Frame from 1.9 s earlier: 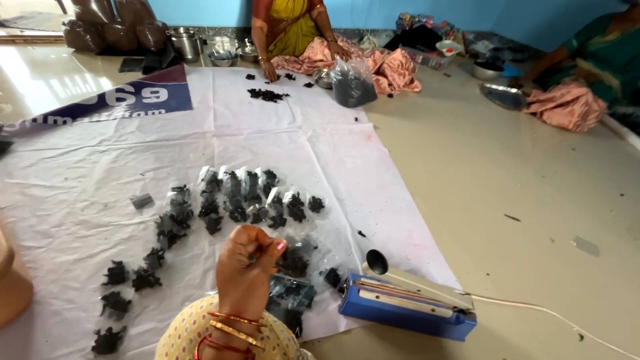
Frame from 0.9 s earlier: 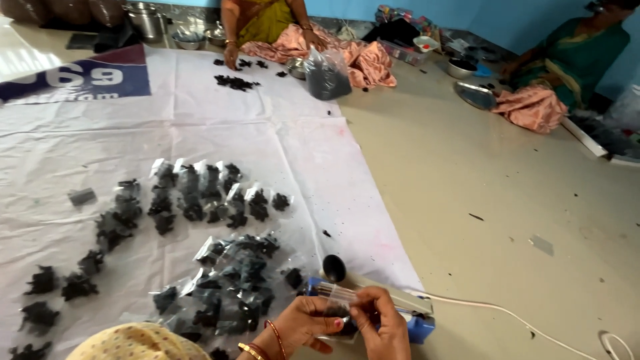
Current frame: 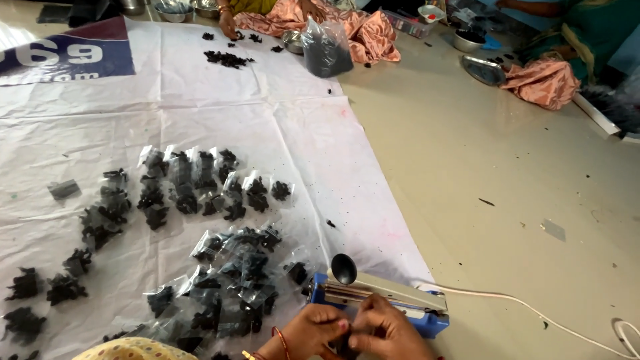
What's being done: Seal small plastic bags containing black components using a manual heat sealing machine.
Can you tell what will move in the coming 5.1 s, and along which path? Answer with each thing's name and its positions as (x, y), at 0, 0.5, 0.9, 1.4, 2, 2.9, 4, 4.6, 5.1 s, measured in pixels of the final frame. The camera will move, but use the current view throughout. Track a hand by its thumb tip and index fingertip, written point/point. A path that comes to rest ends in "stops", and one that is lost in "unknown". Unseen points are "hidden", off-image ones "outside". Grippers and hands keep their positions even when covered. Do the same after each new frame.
small clear bag of black components: (346, 338) (346, 336) (347, 331) (352, 322) (346, 315) hidden hidden hidden (171, 268)
small clear bag of black components: (235, 210) (235, 210) (235, 210) (235, 210) (235, 210) (235, 210) (235, 210) (244, 208) (308, 268)
left hand: (345, 323)/(352, 330) (341, 316)/(348, 328) (344, 322)/(346, 325) (350, 320)/(349, 321) (355, 313)/(355, 316) (357, 316)/(356, 320) (237, 236)/(220, 233) (236, 211)/(227, 212) (286, 250)/(287, 242)
right hand: (354, 347)/(361, 338) (355, 340)/(357, 333) (361, 323)/(370, 306) (364, 314)/(364, 315) (352, 248)/(353, 253) (300, 252)/(317, 272) (362, 227)/(367, 253) (352, 234)/(356, 258) (349, 256)/(352, 259)

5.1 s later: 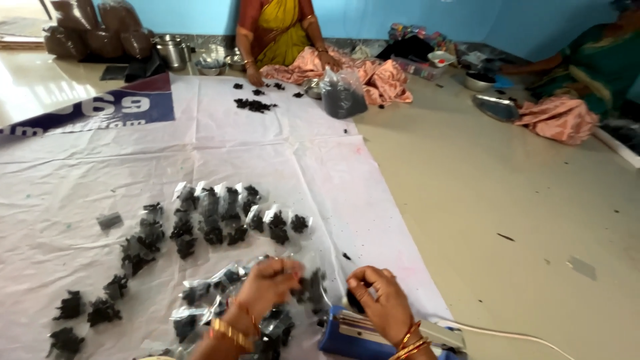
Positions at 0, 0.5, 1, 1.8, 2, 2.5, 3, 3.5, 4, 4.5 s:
blue manual heat sealer: (392, 338) (390, 335) (390, 335) (390, 335) (390, 335) (390, 335) (382, 335) (380, 330) (387, 343) (393, 328)
small clear bag of black components: (310, 288) (323, 329) (309, 333) (326, 351) (342, 346) (355, 342) (356, 342) (333, 340) (308, 338) (282, 337)
left hand: (295, 276)/(296, 268) (318, 311)/(321, 313) (323, 308)/(330, 312) (337, 325)/(338, 328) (341, 323)/(343, 325) (352, 342)/(354, 346) (362, 339)/(360, 349) (362, 339)/(362, 349) (359, 344)/(361, 347) (289, 317)/(276, 316)
right hand: (351, 280)/(355, 283) (332, 320)/(336, 293) (335, 329)/(348, 306) (349, 357)/(356, 345) (362, 343)/(370, 336) (375, 335)/(379, 340) (315, 257)/(332, 284) (306, 266)/(326, 291) (310, 269)/(326, 295) (346, 263)/(349, 277)

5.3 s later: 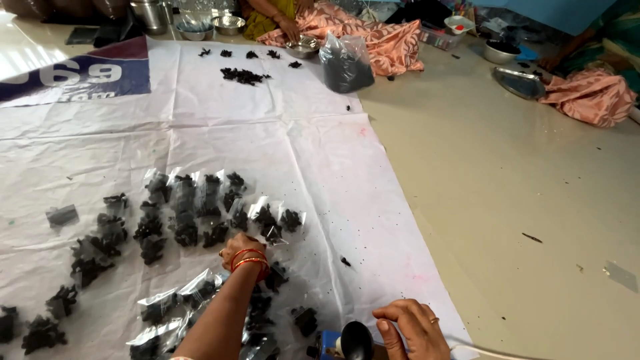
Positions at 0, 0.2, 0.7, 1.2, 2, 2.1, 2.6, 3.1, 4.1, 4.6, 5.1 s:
small clear bag of black components: (270, 232) (270, 230) (268, 229) (246, 307) (195, 322) (196, 319) (171, 335) outside outside outside outside
left hand: (259, 245)/(250, 242) (257, 244)/(252, 241) (254, 237)/(248, 234) (243, 280)/(236, 275) (199, 295)/(211, 297) (200, 293)/(214, 293) (196, 288)/(214, 292) (217, 297)/(229, 301) outside outside outside
right hand: (380, 317)/(379, 316) (384, 316)/(383, 314) (393, 297)/(389, 299) (255, 302)/(261, 283) (272, 243)/(269, 233) (273, 243)/(270, 235) (230, 292)/(241, 285) (221, 334)/(236, 316) outside outside outside

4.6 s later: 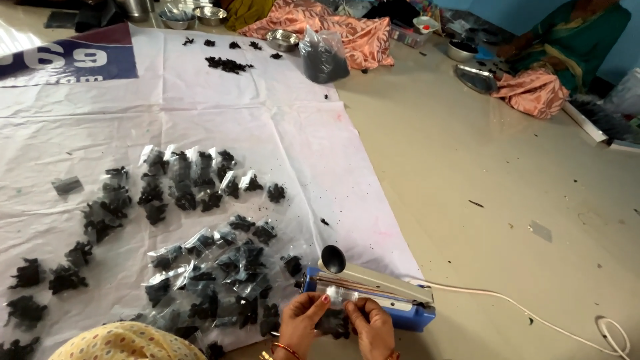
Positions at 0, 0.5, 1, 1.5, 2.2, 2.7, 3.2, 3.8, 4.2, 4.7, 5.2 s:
blue manual heat sealer: (370, 295) (370, 295) (370, 295) (362, 300) (365, 301) (364, 300) (363, 289) (337, 272) (340, 278) (339, 276) (380, 292)
small clear bag of black components: (336, 316) (343, 308) (339, 309) hidden hidden (321, 313) hidden hidden hidden hidden hidden
small clear bag of black components: (230, 186) (230, 186) (230, 186) (230, 186) (230, 186) (230, 186) (230, 186) (230, 186) (238, 187) (237, 187) (246, 200)
left hand: (325, 297)/(326, 299) (334, 299)/(336, 303) (340, 304)/(340, 308) (344, 303)/(342, 307) (339, 303)/(339, 306) (320, 308)/(315, 312) (246, 229)/(237, 228) (249, 193)/(218, 178) (246, 202)/(228, 184) (243, 207)/(219, 188) (254, 212)/(239, 187)
right hand: (350, 304)/(348, 307) (351, 302)/(350, 305) (363, 251)/(362, 255) (285, 237)/(308, 258) (286, 238)/(302, 261) (342, 207)/(344, 237) (350, 230)/(346, 247) (348, 238)/(346, 258) (344, 239)/(341, 257) (338, 238)/(337, 256) (321, 247)/(325, 228)

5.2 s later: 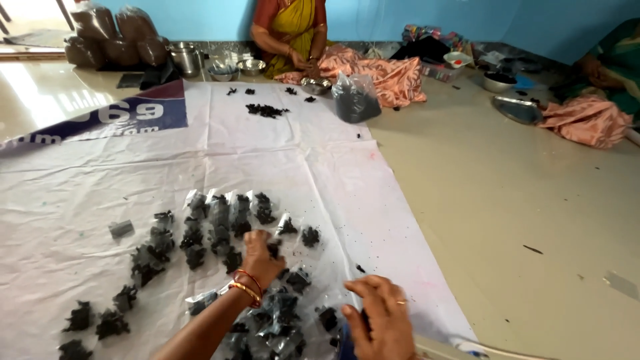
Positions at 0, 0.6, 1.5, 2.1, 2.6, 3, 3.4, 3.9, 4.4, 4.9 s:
small clear bag of black components: (272, 249) (364, 343) outside outside outside outside outside outside outside outside
left hand: (281, 259)/(267, 234) (348, 355)/(341, 324) outside (363, 356)/(366, 357) (355, 345)/(360, 347) (358, 349)/(364, 351) (364, 357)/outside (363, 358)/outside outside outside
right hand: (346, 306)/(350, 285) (382, 348)/(379, 344) outside outside/(400, 357) (391, 359)/(388, 355) outside/(392, 344) outside outside outside outside

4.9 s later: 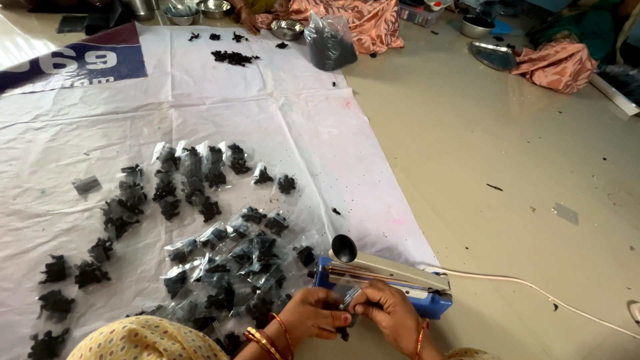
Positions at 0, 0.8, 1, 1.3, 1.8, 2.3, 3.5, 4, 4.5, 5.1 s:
blue manual heat sealer: (385, 283) (385, 283) (385, 283) (385, 283) (372, 291) (371, 292) (365, 286) (328, 264) (324, 262) (382, 274)
small clear bag of black components: (346, 315) (346, 302) (344, 298) (349, 295) hidden hidden hidden hidden hidden hidden
small clear bag of black components: (262, 175) (262, 175) (262, 175) (262, 175) (262, 175) (262, 175) (262, 175) (262, 175) (261, 171) (296, 180)
left hand: (344, 312)/(343, 305) (346, 305)/(344, 304) (345, 301)/(341, 300) (353, 294)/(349, 298) (357, 292)/(351, 295) (354, 292)/(350, 295) (257, 232)/(247, 229) (253, 182)/(240, 181) (254, 184)/(248, 183) (274, 187)/(272, 186)
right hand: (357, 310)/(357, 308) (359, 292)/(361, 288) (372, 283)/(379, 282) (328, 215)/(329, 222) (294, 230)/(316, 252) (293, 235)/(310, 254) (330, 248)/(328, 251) (331, 262)/(333, 261) (330, 263)/(331, 262) (342, 245)/(348, 218)

